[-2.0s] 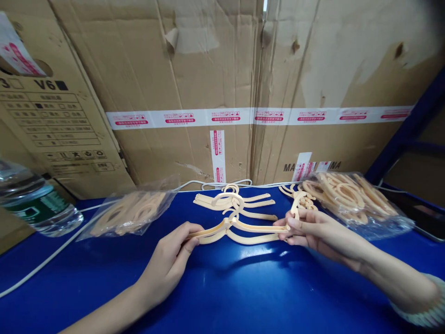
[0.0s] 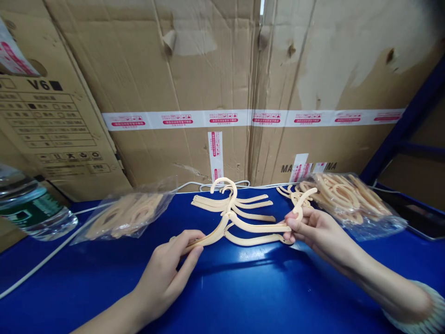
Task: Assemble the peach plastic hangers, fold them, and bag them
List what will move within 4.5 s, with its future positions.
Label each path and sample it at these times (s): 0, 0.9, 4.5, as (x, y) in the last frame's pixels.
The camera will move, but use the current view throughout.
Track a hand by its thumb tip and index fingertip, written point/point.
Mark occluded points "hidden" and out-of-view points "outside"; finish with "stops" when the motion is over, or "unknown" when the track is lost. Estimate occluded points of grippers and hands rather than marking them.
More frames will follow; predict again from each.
peach plastic hanger: (229, 214) (222, 243) (227, 255)
peach plastic hanger clip: (300, 206) (294, 239) (297, 245)
left hand: (199, 247)/(206, 241) (190, 247)/(191, 254) outside/(202, 331)
right hand: (284, 219)/(287, 223) (295, 236)/(299, 235) (337, 182)/(323, 175)

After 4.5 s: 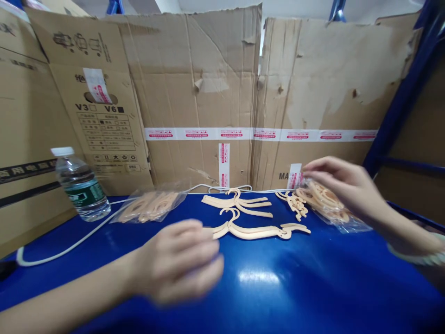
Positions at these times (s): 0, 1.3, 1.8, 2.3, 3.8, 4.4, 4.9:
peach plastic hanger: (236, 204) (239, 202) (236, 187) (237, 211) (233, 224) (233, 217) (230, 225)
peach plastic hanger clip: hidden (286, 198) (289, 199) (278, 198) (293, 216) (297, 212) (295, 227)
left hand: (204, 271)/(215, 262) (226, 207)/(227, 201) (222, 198)/(222, 200) (215, 230)/(224, 229) (214, 232)/(219, 233) (217, 238)/(221, 233) (205, 234)/(206, 238)
right hand: (309, 174)/(302, 172) (294, 211)/(287, 216) (293, 201)/(288, 202) (291, 204)/(282, 204) (283, 228)/(290, 232) (285, 223)/(286, 223) (297, 221)/(297, 220)

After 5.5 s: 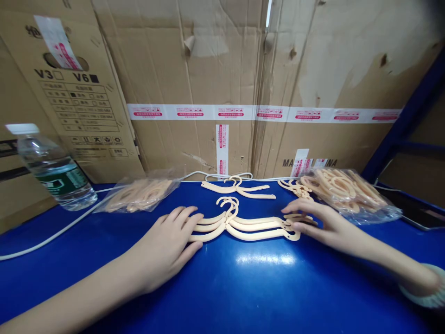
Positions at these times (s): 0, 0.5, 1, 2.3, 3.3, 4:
peach plastic hanger: (228, 220) (234, 220) (237, 216) stops
peach plastic hanger: (227, 226) (233, 225) (236, 220) stops
peach plastic hanger clip: (295, 233) hidden hidden (298, 222) (313, 218) (313, 218)
left hand: (200, 239)/(205, 220) (204, 232)/(211, 218) (205, 228)/(213, 215) (203, 234)/(219, 224) (204, 234)/(219, 234) (201, 232)/(215, 229)
right hand: (291, 225)/(281, 217) (287, 230)/(271, 223) (285, 223)/(270, 215) (299, 216)/(289, 215) (290, 242)/(274, 240) (291, 242)/(275, 242)

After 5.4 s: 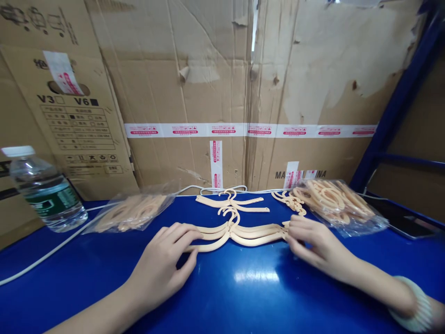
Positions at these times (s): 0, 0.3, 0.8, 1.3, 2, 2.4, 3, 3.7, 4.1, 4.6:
peach plastic hanger: (230, 203) (230, 203) (229, 204) (229, 202) (224, 226) (223, 227) (224, 225) (225, 236) (221, 216) (229, 239)
peach plastic hanger clip: hidden hidden (284, 196) (283, 192) (288, 206) (288, 213) (288, 216) (290, 217) (299, 210) (302, 231)
left hand: (193, 246)/(206, 240) (194, 228)/(204, 219) (216, 209)/(218, 202) (219, 207)/(220, 199) (205, 236)/(211, 237) (205, 237)/(212, 236) (205, 239)/(215, 235) (204, 243)/(215, 241) (206, 240)/(211, 236) (203, 254)/(204, 259)
right hand: (287, 234)/(301, 253) (294, 197)/(296, 204) (281, 200)/(283, 197) (278, 193)/(279, 193) (272, 219)/(274, 221) (276, 225)/(282, 229) (275, 229)/(282, 232) (275, 236)/(283, 235) (282, 217)/(279, 216) (307, 227)/(306, 225)

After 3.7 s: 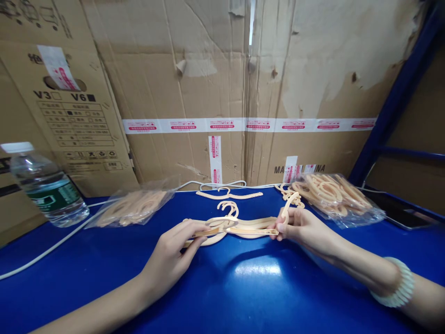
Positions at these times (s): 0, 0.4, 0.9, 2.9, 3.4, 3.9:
peach plastic hanger: (224, 228) (220, 209) (228, 231) stops
peach plastic hanger clip: (286, 208) (295, 200) (299, 222) (297, 233) stops
black smartphone: (401, 212) (401, 212) (401, 212) hidden (382, 192) (384, 195)
left hand: (203, 235)/(214, 233) (205, 232)/(210, 228) (202, 245)/(203, 250) (203, 246)/(212, 235) stops
right hand: (272, 227)/(281, 227) (279, 208)/(277, 208) (304, 219)/(303, 217) unknown

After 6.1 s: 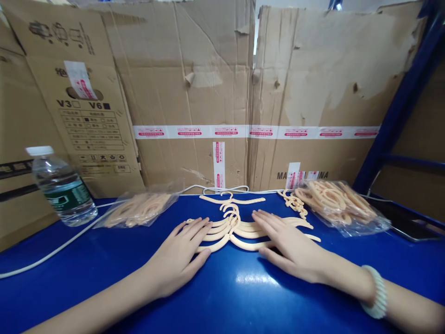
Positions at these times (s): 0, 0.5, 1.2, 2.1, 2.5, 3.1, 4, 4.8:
peach plastic hanger: (232, 199) (232, 199) (230, 201) (231, 198) (230, 208) (226, 218) (229, 242) (220, 216)
peach plastic hanger clip: (310, 237) (306, 231) (297, 237) stops
peach plastic hanger clip: hidden hidden (286, 194) (284, 176) (294, 186) (291, 215) (289, 210) (298, 204)
left hand: (208, 249)/(213, 226) (204, 238)/(214, 222) (219, 204)/(222, 196) (223, 200)/(223, 193) (211, 221)/(210, 219) (203, 241)/(215, 229) (206, 247)/(220, 240) (205, 240)/(213, 230)
right hand: (260, 247)/(251, 217) (263, 241)/(251, 219) (283, 195)/(283, 191) (274, 182)/(274, 185) (282, 199)/(287, 199) (282, 222)/(280, 221) (277, 225)/(282, 233) (289, 209)/(284, 209)

